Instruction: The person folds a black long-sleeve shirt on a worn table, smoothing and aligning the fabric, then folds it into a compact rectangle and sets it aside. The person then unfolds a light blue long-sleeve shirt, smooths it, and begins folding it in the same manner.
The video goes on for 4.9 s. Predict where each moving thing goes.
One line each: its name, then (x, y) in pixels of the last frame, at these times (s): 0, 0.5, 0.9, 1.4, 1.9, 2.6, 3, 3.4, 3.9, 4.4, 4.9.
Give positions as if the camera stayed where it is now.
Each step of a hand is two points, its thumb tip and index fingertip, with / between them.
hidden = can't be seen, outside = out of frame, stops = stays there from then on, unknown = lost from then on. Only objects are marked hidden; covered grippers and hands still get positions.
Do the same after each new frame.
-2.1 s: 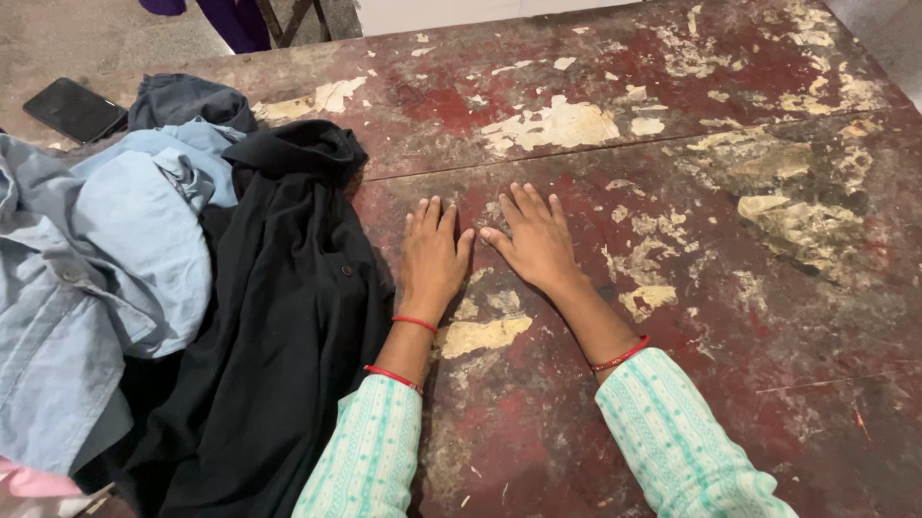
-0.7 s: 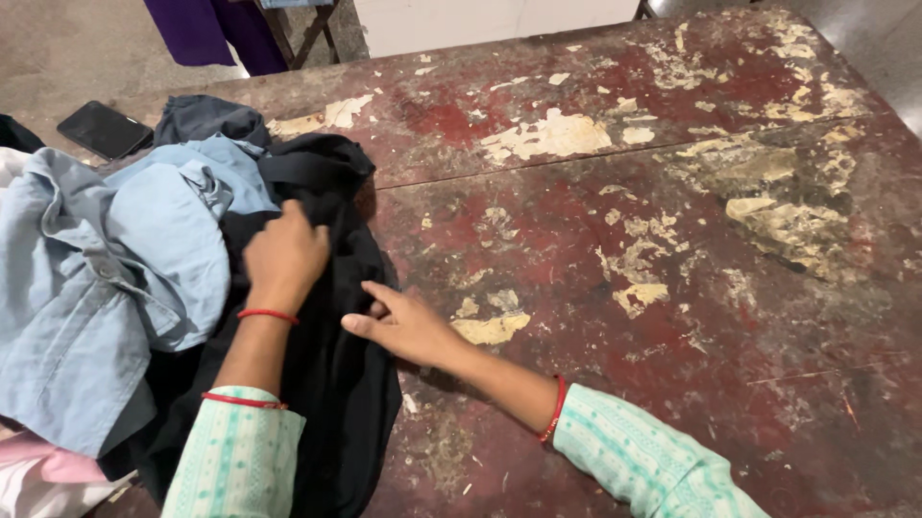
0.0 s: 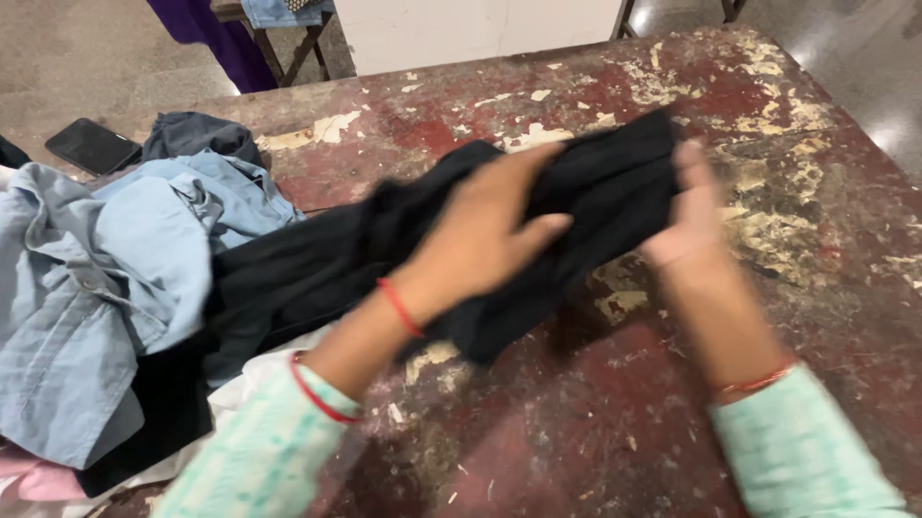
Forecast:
black long-sleeve shirt: (432, 237) (598, 214) (510, 221) (574, 252) (541, 308) (509, 314) (452, 219) (488, 213) (471, 199) (465, 199) (518, 189)
left hand: (550, 226)/(541, 151) (382, 302)/(361, 276) (306, 288)/(287, 283) (493, 268)/(488, 240) (369, 431)/(355, 418) (370, 251)/(372, 221) (248, 93)/(223, 66) (483, 265)/(471, 191) (534, 294)/(535, 285) (532, 212)/(528, 200) (519, 306)/(529, 256)
right hand: (693, 139)/(650, 132) (826, 84)/(749, 96) (624, 138)/(572, 154) (703, 276)/(695, 198) (779, 203)/(778, 175) (833, 230)/(830, 215) (801, 31)/outside (569, 235)/(567, 200) (689, 253)/(684, 221) (548, 274)/(581, 208) (886, 90)/(843, 90)

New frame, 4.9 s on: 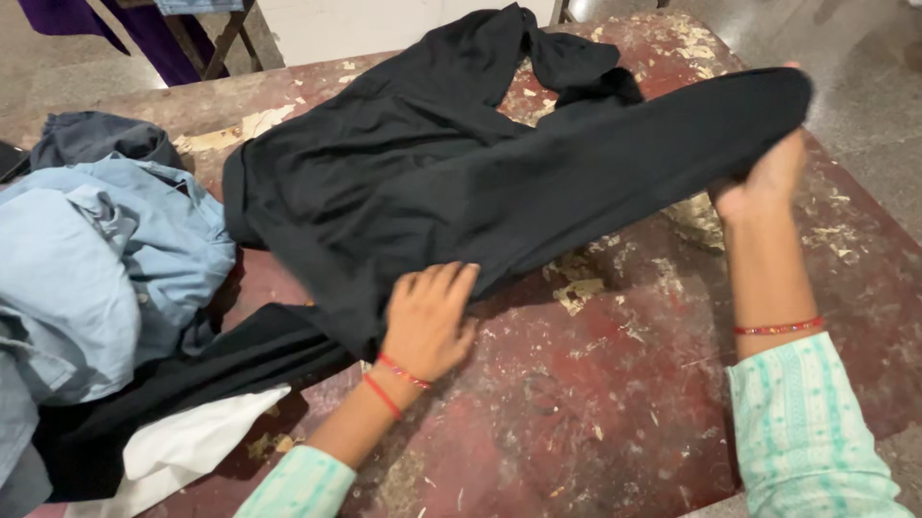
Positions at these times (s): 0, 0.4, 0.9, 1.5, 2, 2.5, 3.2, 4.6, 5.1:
black long-sleeve shirt: (454, 194) (458, 137) (522, 254) (526, 282) (474, 202) (458, 210) (473, 206) (488, 236) (514, 255)
left hand: (463, 316)/(469, 264) (248, 143)/(257, 106) (452, 495)/(464, 437) (350, 244)/(309, 201) (268, 107)/(215, 28) (358, 256)/(328, 217) (406, 317)/(409, 311) (454, 390)/(462, 376) (590, 386)/(585, 335)
right hand: (795, 83)/(758, 83) (707, 19)/(671, 23) (827, 259)/(826, 257) (571, 179)/(589, 131) (507, 108)/(527, 58) (549, 246)/(561, 202) (582, 323)/(567, 291) (814, 302)/(755, 264) (749, 304)/(753, 259)

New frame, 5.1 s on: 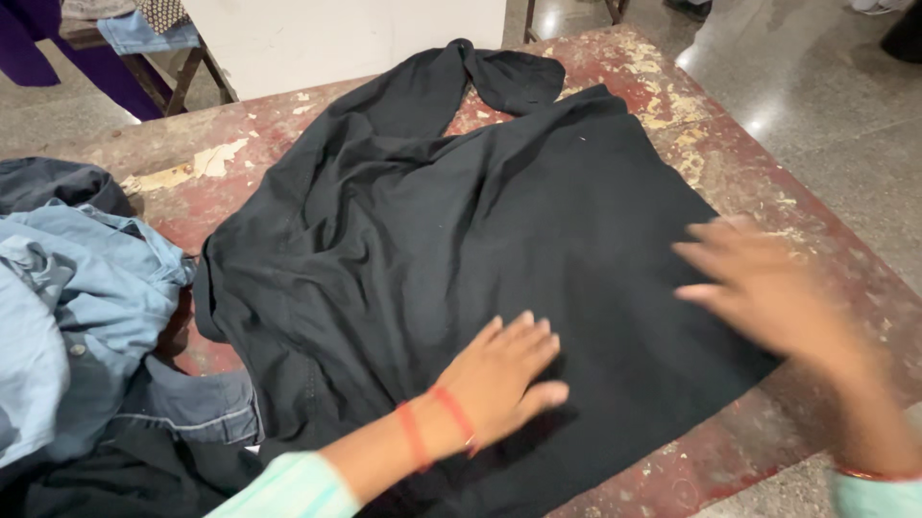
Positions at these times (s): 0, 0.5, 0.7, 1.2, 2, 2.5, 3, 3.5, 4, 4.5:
black long-sleeve shirt: (475, 273) (491, 291) (483, 293) (487, 292) (476, 286) (459, 285) (465, 285) (495, 257) (479, 258) (476, 255)
left hand: (555, 398)/(548, 347) (490, 310)/(468, 260) (437, 299)/(423, 259) (283, 313)/(211, 283) (241, 466)/(212, 389) (248, 470)/(244, 445) (232, 358)/(268, 329) outside/(146, 495) (340, 364)/(287, 303) (298, 413)/(262, 425)
right hand: (706, 301)/(705, 257) (632, 272)/(646, 229) (644, 259)/(663, 223) (396, 313)/(393, 254) (390, 289)/(400, 240) (296, 470)/(277, 391) (372, 168)/(356, 162) (408, 259)/(436, 206) (374, 274)/(374, 261) (352, 294)/(350, 284)

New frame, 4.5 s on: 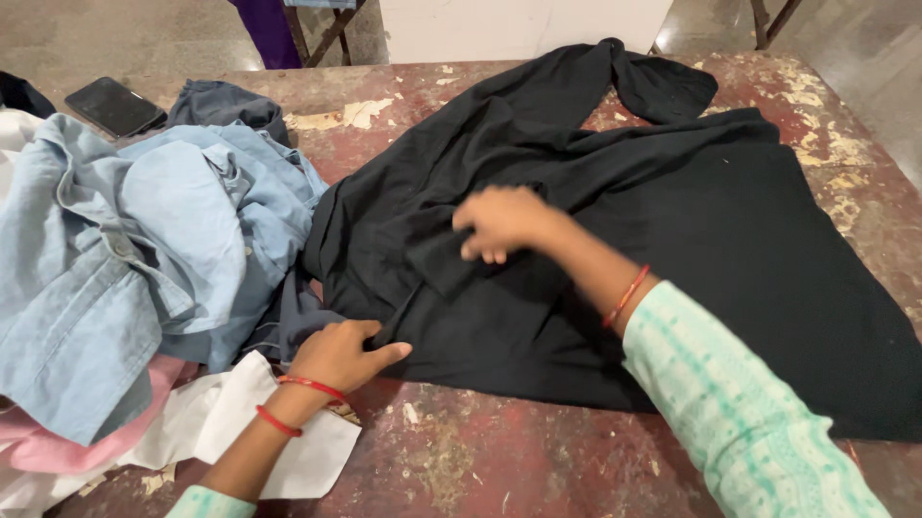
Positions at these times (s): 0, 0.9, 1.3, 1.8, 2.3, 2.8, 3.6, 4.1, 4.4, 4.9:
black long-sleeve shirt: (605, 252) (587, 261) (560, 263) (564, 273) (569, 262) (559, 244) (552, 261) (556, 263) (556, 261) (597, 297)
left hand: (404, 351)/(368, 352) (558, 377)/(555, 360) (509, 362)/(507, 341) (540, 377)/(512, 365) (523, 284)/(506, 274) (675, 378)/(683, 317) (613, 400)/(637, 366) (557, 418)/(603, 401) (540, 411)/(562, 378) (647, 500)/(674, 474)
right hand: (474, 257)/(472, 248) (652, 399)/(647, 376) (875, 418)/(879, 412) (921, 401)/(914, 392) (874, 311)/(891, 308) (700, 358)/(724, 296) (839, 325)/(874, 319) (849, 317)/(877, 304) (838, 321)/(873, 289) (919, 359)/outside

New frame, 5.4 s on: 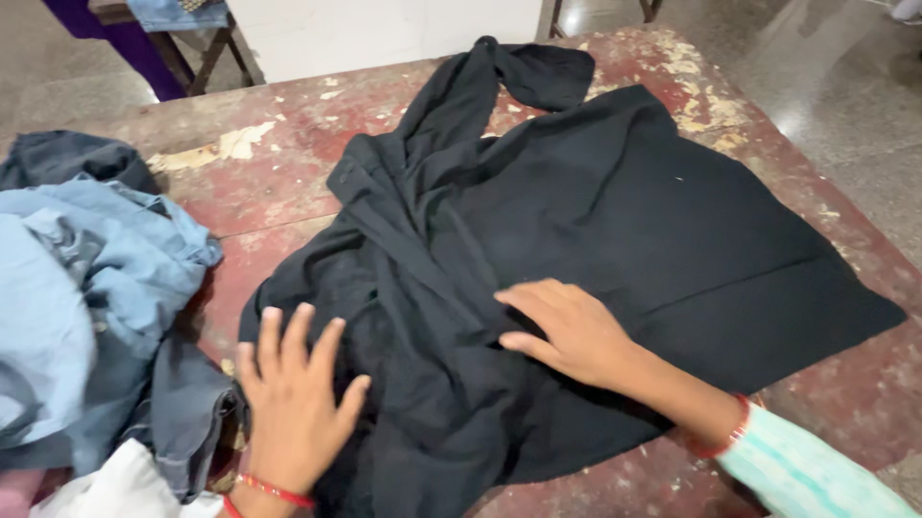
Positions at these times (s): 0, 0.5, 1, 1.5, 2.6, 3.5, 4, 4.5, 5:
black long-sleeve shirt: (533, 281) (536, 279) (532, 298) (510, 299) (520, 286) (534, 285) (530, 277) (523, 274) (512, 283)
left hand: (360, 377)/(336, 321) (288, 342)/(282, 298) (376, 420)/(392, 419) (335, 445)/(328, 431) (484, 374)/(462, 308) (481, 368)/(453, 326) (475, 361)/(454, 322) (483, 420)/(468, 354) (467, 449)/(461, 404)
right hand: (504, 343)/(501, 295) (402, 231)/(415, 217) (499, 130)/(532, 51) (449, 452)/(410, 379) (459, 156)/(452, 141) (512, 372)/(527, 350) (586, 317)/(572, 289) (702, 286)/(676, 252) (744, 275)/(718, 250)

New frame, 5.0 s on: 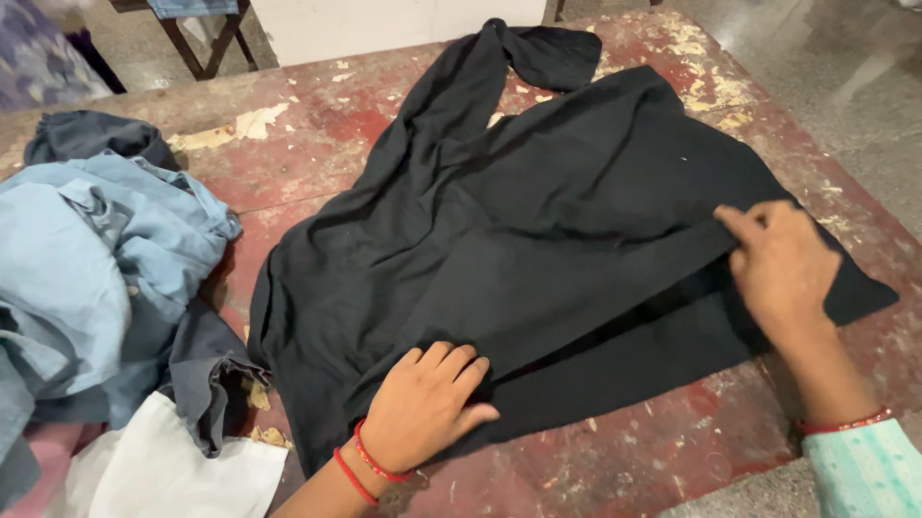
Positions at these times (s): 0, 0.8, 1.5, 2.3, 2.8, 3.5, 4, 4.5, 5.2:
black long-sleeve shirt: (526, 252) (526, 262) (525, 295) (529, 293) (523, 287) (525, 286) (522, 280) (502, 273) (510, 259)
left hand: (486, 405)/(479, 364) (435, 465)/(446, 425) (402, 497)/(404, 481) (410, 174)/(375, 175) (277, 167)/(273, 185) (312, 268)/(309, 239) (310, 195)/(284, 176) (399, 128)/(390, 113) (440, 137)/(451, 117)
right hand: (750, 244)/(725, 220) (759, 371)/(730, 331) (742, 422)/(722, 386) (483, 220)/(490, 186) (486, 225)/(486, 189) unknown

